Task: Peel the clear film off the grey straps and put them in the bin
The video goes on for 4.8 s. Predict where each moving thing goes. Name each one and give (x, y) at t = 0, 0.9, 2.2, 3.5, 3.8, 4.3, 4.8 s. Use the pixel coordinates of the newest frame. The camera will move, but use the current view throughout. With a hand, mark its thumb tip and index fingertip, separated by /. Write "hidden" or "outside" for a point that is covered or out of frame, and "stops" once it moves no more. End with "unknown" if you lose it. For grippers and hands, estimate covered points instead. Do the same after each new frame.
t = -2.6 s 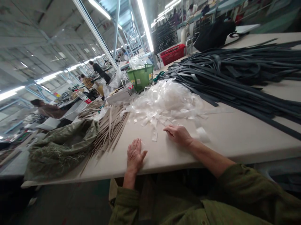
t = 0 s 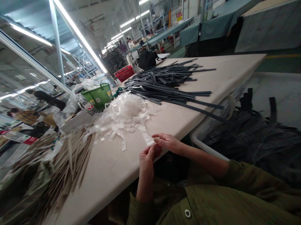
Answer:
clear plastic film sleeve: (148, 138) (148, 140) (157, 140) (159, 128) (167, 135) (149, 130) (152, 138)
grey strap: hidden hidden hidden (191, 152) (176, 135) (162, 145) (189, 146)
grey strap: hidden hidden hidden hidden hidden (161, 138) (202, 141)
left hand: (156, 144)/(159, 144) (156, 146)/(154, 147) (168, 147)/(166, 149) (176, 135)/(176, 135) (183, 145)/(184, 145) (156, 135)/(156, 135) (157, 138)/(159, 137)
right hand: (154, 140)/(151, 137) (178, 100)/(180, 96) (173, 102)/(175, 99) (210, 144)/(200, 144) (166, 119)/(163, 125) (170, 143)/(171, 149) (204, 156)/(203, 161)

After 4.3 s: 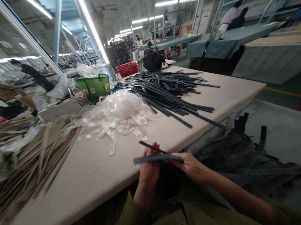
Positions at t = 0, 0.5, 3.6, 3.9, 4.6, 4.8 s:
clear plastic film sleeve: (145, 137) (147, 147) (167, 139) (171, 144) (177, 153) (199, 179)
grey strap: (158, 158) (187, 165) (191, 163) (189, 164) (194, 169) (204, 185)
grey strap: (158, 149) (203, 162) hidden hidden outside outside
grey strap: hidden (218, 171) hidden hidden outside outside
left hand: (152, 145)/(152, 145) (153, 148)/(155, 148) (236, 209)/(233, 204) (215, 188)/(222, 188) (215, 187)/(218, 184) (172, 140)/(176, 140)
right hand: (168, 159)/(167, 164) (204, 181)/(200, 185) unknown

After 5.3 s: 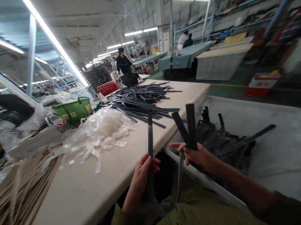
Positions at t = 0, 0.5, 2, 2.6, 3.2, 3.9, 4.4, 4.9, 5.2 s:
clear plastic film sleeve: (151, 187) (165, 186) hidden hidden hidden hidden hidden hidden hidden
grey strap: (151, 187) (168, 184) hidden hidden hidden hidden hidden hidden hidden
grey strap: (182, 128) (172, 122) (177, 145) (138, 182) (143, 159) (120, 152) (126, 150) (148, 168) (148, 165)
grey strap: (191, 125) (180, 118) (181, 139) (144, 182) (149, 151) (122, 141) (127, 147) (159, 163) (152, 156)
clear plastic film sleeve: hidden hidden hidden hidden (101, 156) (125, 165) (127, 162) (125, 154) (126, 155)
left hand: (152, 155)/(153, 150) (167, 168)/(168, 159) (168, 173)/(170, 166) (134, 179)/(142, 179) (106, 159)/(107, 160) (128, 169)/(135, 166) (133, 165)/(135, 167) (126, 154)/(130, 157) (138, 158)/(141, 160)
right hand: (182, 151)/(179, 154) (171, 143)/(166, 145) (193, 157)/(185, 173) (144, 185)/(150, 195) (148, 165)/(149, 174) (124, 155)/(125, 160) (130, 155)/(133, 161) (159, 172)/(166, 185) (154, 167)/(160, 178)

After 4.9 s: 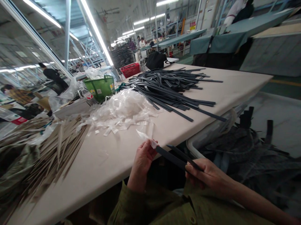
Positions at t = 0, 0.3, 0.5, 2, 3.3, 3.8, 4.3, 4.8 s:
grey strap: (172, 158) (171, 155) (176, 160) (175, 158) (176, 159) (182, 160) (186, 163) (186, 179)
grey strap: (184, 157) (177, 148) (184, 156) (219, 185) hidden hidden outside (263, 190)
clear plastic film sleeve: (148, 137) (149, 140) (151, 140) (161, 147) (163, 147) (168, 148) (172, 149) (186, 179)
left hand: (150, 139)/(152, 142) (163, 146)/(162, 148) (167, 149)/(167, 152) (188, 167)/(190, 168) (209, 186)/(207, 185) (210, 181)/(208, 185) (205, 177)/(204, 178) (140, 119)/(144, 117)
right hand: (186, 166)/(189, 180) (180, 159)/(181, 171) (190, 169)/(192, 182) (212, 184)/(214, 197) unknown

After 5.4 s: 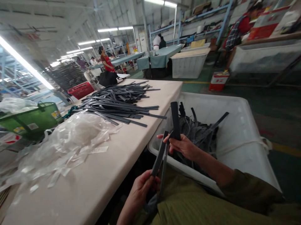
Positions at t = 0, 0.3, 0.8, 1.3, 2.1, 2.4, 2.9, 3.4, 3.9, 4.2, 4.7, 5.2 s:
grey strap: (158, 164) (164, 165) (181, 157) (187, 115) hidden hidden hidden hidden hidden hidden hidden hidden
grey strap: (176, 121) (176, 129) (207, 120) (181, 134) (151, 150) (146, 150) (116, 160) (116, 164) (144, 171) (141, 171) stops
clear plastic film sleeve: (158, 166) (164, 167) (180, 160) (186, 118) hidden hidden hidden hidden hidden hidden hidden hidden
clear plastic film sleeve: hidden hidden hidden hidden (101, 146) (100, 151) (115, 168) (119, 165) (114, 158) (115, 161) (114, 164) (123, 165)
left hand: (154, 176)/(159, 173) (165, 173)/(162, 157) (174, 176)/(175, 171) (152, 176)/(149, 166) (107, 152)/(104, 148) (113, 157)/(116, 157) (125, 185)/(129, 178) (129, 176)/(134, 177) (120, 161)/(123, 162) (126, 163)/(130, 164) (142, 171)/(146, 172) (146, 172)/(150, 172)
right hand: (170, 139)/(165, 143) (168, 148)/(163, 151) (192, 134)/(186, 137) (190, 110)/(188, 108) (151, 161)/(147, 165) (146, 159)/(145, 166) (116, 174)/(125, 176) (120, 170)/(124, 172) (145, 180)/(158, 193) (141, 178)/(151, 191) (153, 170)/(147, 161) (157, 173)/(150, 163)

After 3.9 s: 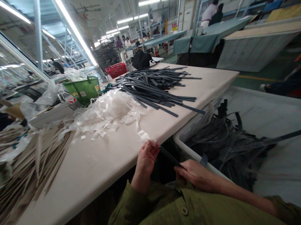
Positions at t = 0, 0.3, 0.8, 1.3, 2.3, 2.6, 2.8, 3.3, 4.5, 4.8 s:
grey strap: (171, 157) (169, 157) (168, 155) (169, 156) (166, 167) (167, 171) (165, 204) (172, 166) (168, 158) (175, 176)
clear plastic film sleeve: (144, 136) (146, 139) (144, 141) (151, 145) (151, 155) (148, 160) (142, 186) (150, 153) (155, 150) (172, 174)
left hand: (150, 140)/(151, 142) (157, 144)/(158, 147) (170, 156)/(172, 159) (175, 160)/(177, 161) (181, 173)/(183, 173) (175, 175)/(176, 173) (190, 198)/(184, 191) (203, 185)/(201, 182) (188, 170)/(188, 168) (136, 142)/(140, 141)
right hand: (172, 166)/(182, 183) (167, 163)/(174, 178) (181, 160)/(174, 150) (186, 165)/(177, 152) (181, 173)/(170, 162) (195, 178)/(193, 184) (202, 181)/(200, 185) unknown

